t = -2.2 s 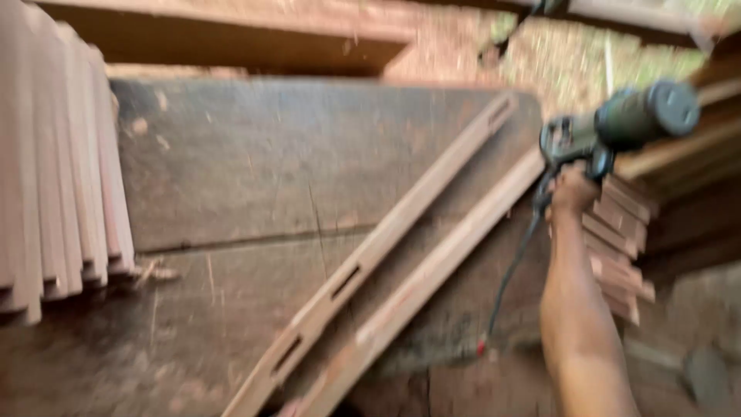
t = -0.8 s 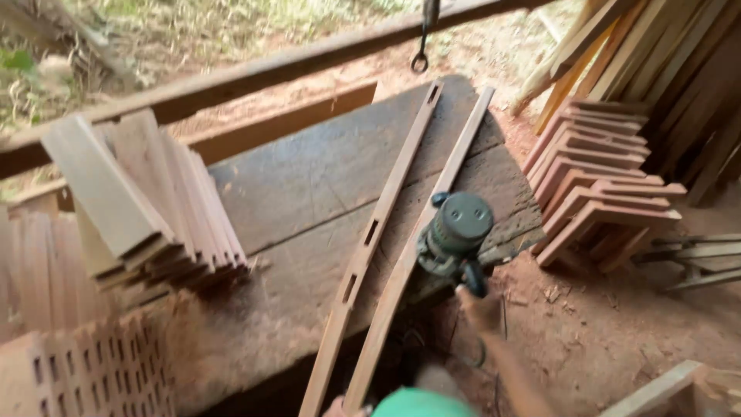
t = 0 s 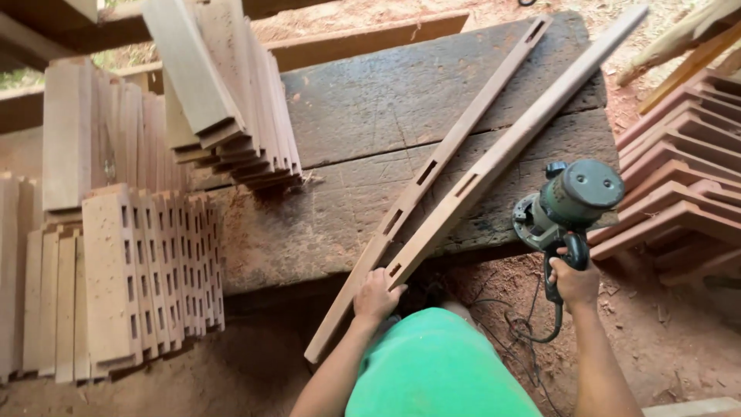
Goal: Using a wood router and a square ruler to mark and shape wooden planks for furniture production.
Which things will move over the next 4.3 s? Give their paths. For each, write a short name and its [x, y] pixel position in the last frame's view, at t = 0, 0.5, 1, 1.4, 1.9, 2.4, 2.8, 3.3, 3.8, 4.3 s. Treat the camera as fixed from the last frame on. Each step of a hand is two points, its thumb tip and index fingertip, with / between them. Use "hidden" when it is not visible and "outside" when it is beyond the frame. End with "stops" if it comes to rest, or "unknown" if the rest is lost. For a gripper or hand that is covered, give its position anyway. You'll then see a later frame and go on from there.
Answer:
green electric wood router: [567, 204] [570, 201] [574, 206] [564, 206] [577, 202] [571, 206] [565, 211] [573, 207] [557, 215] [557, 216]
long mortised wooden plank: [483, 170] [498, 175] [500, 181] [495, 183] [492, 188] [495, 200] [495, 200] [491, 196] [523, 146] [570, 103]
long mortised wooden plank: [440, 158] [440, 158] [440, 158] [440, 158] [440, 158] [452, 155] [466, 161] [475, 144] stops
left hand: [404, 290]/[387, 284] [391, 306]/[380, 282] [390, 310]/[380, 287] [390, 311]/[378, 292] [383, 311]/[369, 295] [349, 298]/[337, 310] [400, 255]/[393, 251] [404, 303]/[387, 281] [446, 264]/[433, 243] [496, 234]/[487, 208]
right hand: [552, 261]/[558, 252] [556, 256]/[561, 247] [557, 260]/[563, 251] [553, 265]/[554, 256] [562, 261]/[565, 254] [558, 259]/[559, 252] [555, 265]/[554, 260] [557, 264]/[560, 256] [548, 270]/[546, 262] [549, 272]/[549, 261]

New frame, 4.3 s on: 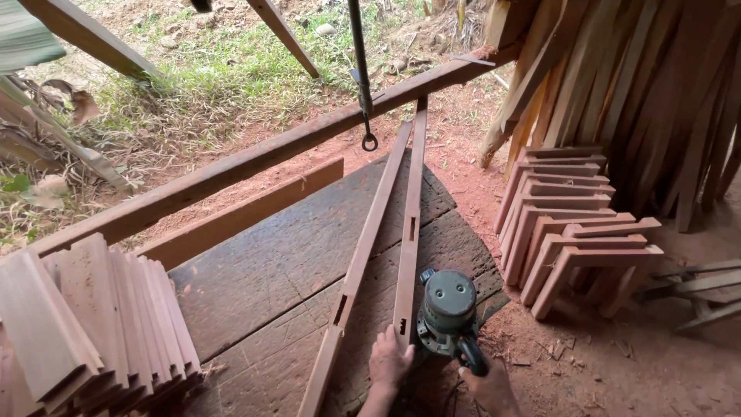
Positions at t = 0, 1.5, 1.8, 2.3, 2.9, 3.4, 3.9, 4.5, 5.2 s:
green electric wood router: [446, 310] [469, 326] [464, 320] [444, 296] [436, 293] [441, 298] [439, 316] [453, 351] [422, 380]
long mortised wooden plank: [413, 208] [411, 208] [407, 209] [397, 209] [400, 227] [418, 243] [427, 262] [431, 285] [436, 303]
left hand: [410, 348]/[389, 325] [408, 365]/[398, 335] [410, 371]/[397, 335] [407, 371]/[400, 341] [410, 384]/[397, 339] [410, 381]/[406, 339] [405, 374]/[408, 343] [403, 372]/[408, 349] [402, 363]/[409, 344]
right hand: [464, 372]/[462, 358] [473, 399]/[480, 391] [456, 393]/[464, 376] [442, 361]/[446, 356] [429, 352]/[435, 348] [427, 364]/[434, 356] [423, 388]/[431, 376] outside/[442, 414] outside

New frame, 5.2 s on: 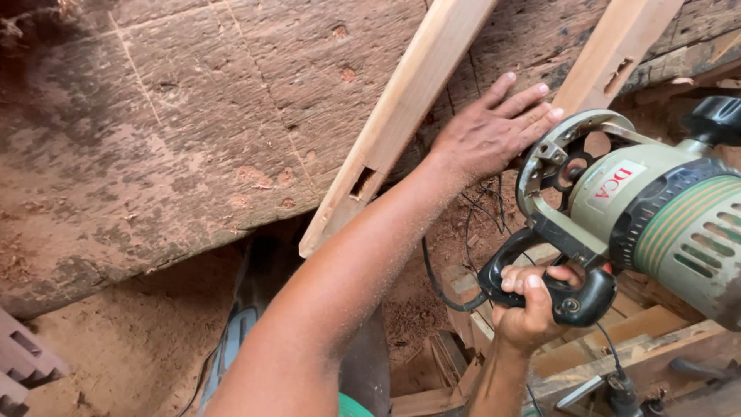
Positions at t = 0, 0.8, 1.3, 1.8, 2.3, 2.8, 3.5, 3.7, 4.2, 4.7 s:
green electric wood router: [648, 212] [645, 206] [708, 133] [677, 200] [670, 214] outside outside outside outside outside
long mortised wooden plank: [619, 46] [617, 45] outside [648, 13] [642, 16] outside outside outside outside outside
left hand: [524, 133]/[558, 108] [517, 136]/[552, 111] [522, 147]/[552, 112] [524, 131]/[562, 101] [528, 128]/[568, 96] [544, 165]/[568, 96] [568, 157]/[576, 87] [563, 153]/[570, 87] [564, 150]/[570, 83] [565, 146]/[576, 79]
right hand: [537, 279]/[558, 272] [536, 275]/[554, 267] [595, 227]/[622, 218] [549, 274]/[572, 265] [544, 281]/[565, 273] [613, 205]/[640, 195] [655, 145]/[692, 128] [672, 118]/[714, 97] [732, 54]/outside outside

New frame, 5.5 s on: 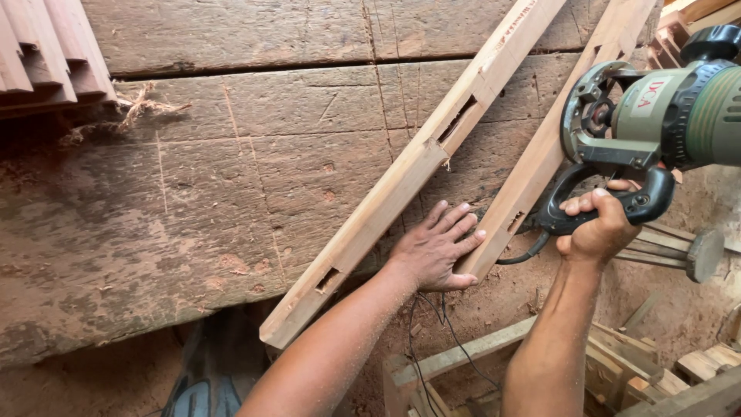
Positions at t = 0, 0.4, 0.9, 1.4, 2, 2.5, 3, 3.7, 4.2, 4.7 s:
green electric wood router: [669, 118] [670, 117] [625, 194] [669, 136] [675, 124] [644, 169] [601, 242] [635, 251] [635, 242] [620, 257]
long mortised wooden plank: [619, 32] [622, 28] [621, 26] [628, 25] [628, 29] [631, 17] [673, 29] [656, 79] [654, 80] [578, 140]
left hand: [477, 280]/[481, 232] [476, 279]/[481, 232] [472, 279]/[477, 231] [472, 280]/[477, 232] [471, 280]/[476, 234] [472, 280]/[475, 226] [464, 276]/[489, 229] [433, 267]/[461, 235] [478, 313]/[476, 227] [373, 299]/[375, 278]
right hand: [603, 194]/[617, 185] [605, 192]/[617, 182] [549, 255]/[569, 246] [587, 209]/[600, 198] [598, 197]/[613, 187] [559, 244]/[586, 231] [536, 309]/[547, 298] [595, 318]/[599, 307] [596, 306]/[597, 293] [581, 318]/[580, 307]

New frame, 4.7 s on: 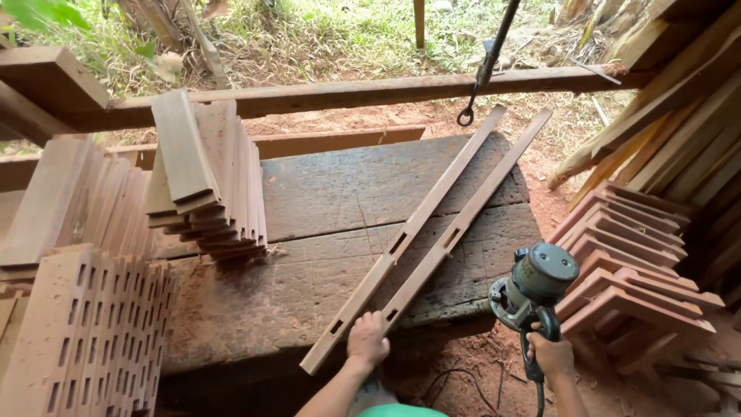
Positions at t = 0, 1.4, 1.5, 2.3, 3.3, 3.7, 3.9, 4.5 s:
long mortised wooden plank: [465, 218] [436, 229] [426, 228] [411, 205] [382, 276] [382, 278] [388, 249] [364, 112]
long mortised wooden plank: [412, 225] [423, 224] [415, 223] [392, 199] [384, 204] stops
left hand: [381, 335]/[380, 319] [378, 309]/[362, 269] [367, 302]/[353, 262] [385, 232]/[383, 227] [353, 283]/[373, 300] [356, 287]/[361, 289] [330, 281]/[331, 279] [467, 144]/[449, 86]
right hand: [532, 334]/[531, 328] [532, 337]/[533, 330] [532, 338]/[532, 330] [532, 334]/[531, 329] [542, 348]/[541, 340] [538, 350]/[536, 341] stops

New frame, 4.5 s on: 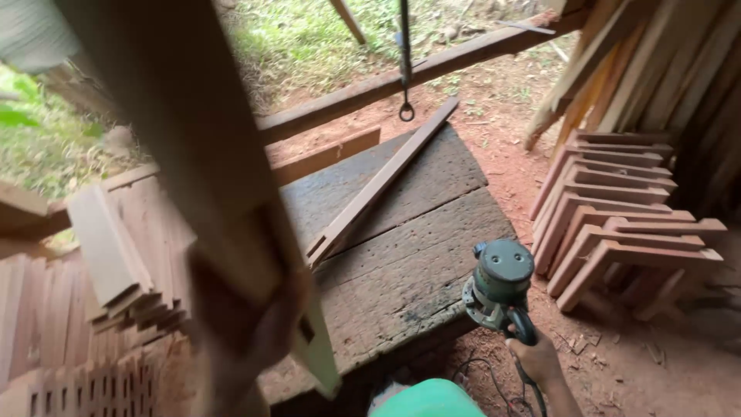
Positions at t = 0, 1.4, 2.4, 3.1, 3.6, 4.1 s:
green electric wood router: [499, 279] [498, 283] [452, 239] [446, 237] [449, 228] [460, 214]
long mortised wooden plank: [220, 185] [388, 300] [378, 310] [381, 309] [384, 308] [394, 314]
left hand: [270, 227]/[220, 177] [423, 258]/[418, 255] [422, 258]/[412, 252] [413, 256]/[407, 259] [413, 255]/[407, 259] [428, 274]/[414, 262]
right hand: [511, 344]/[509, 332] [482, 337]/[488, 332] [442, 291]/[447, 284] [441, 292]/[446, 285] [443, 284]/[448, 276] [456, 264]/[460, 257]

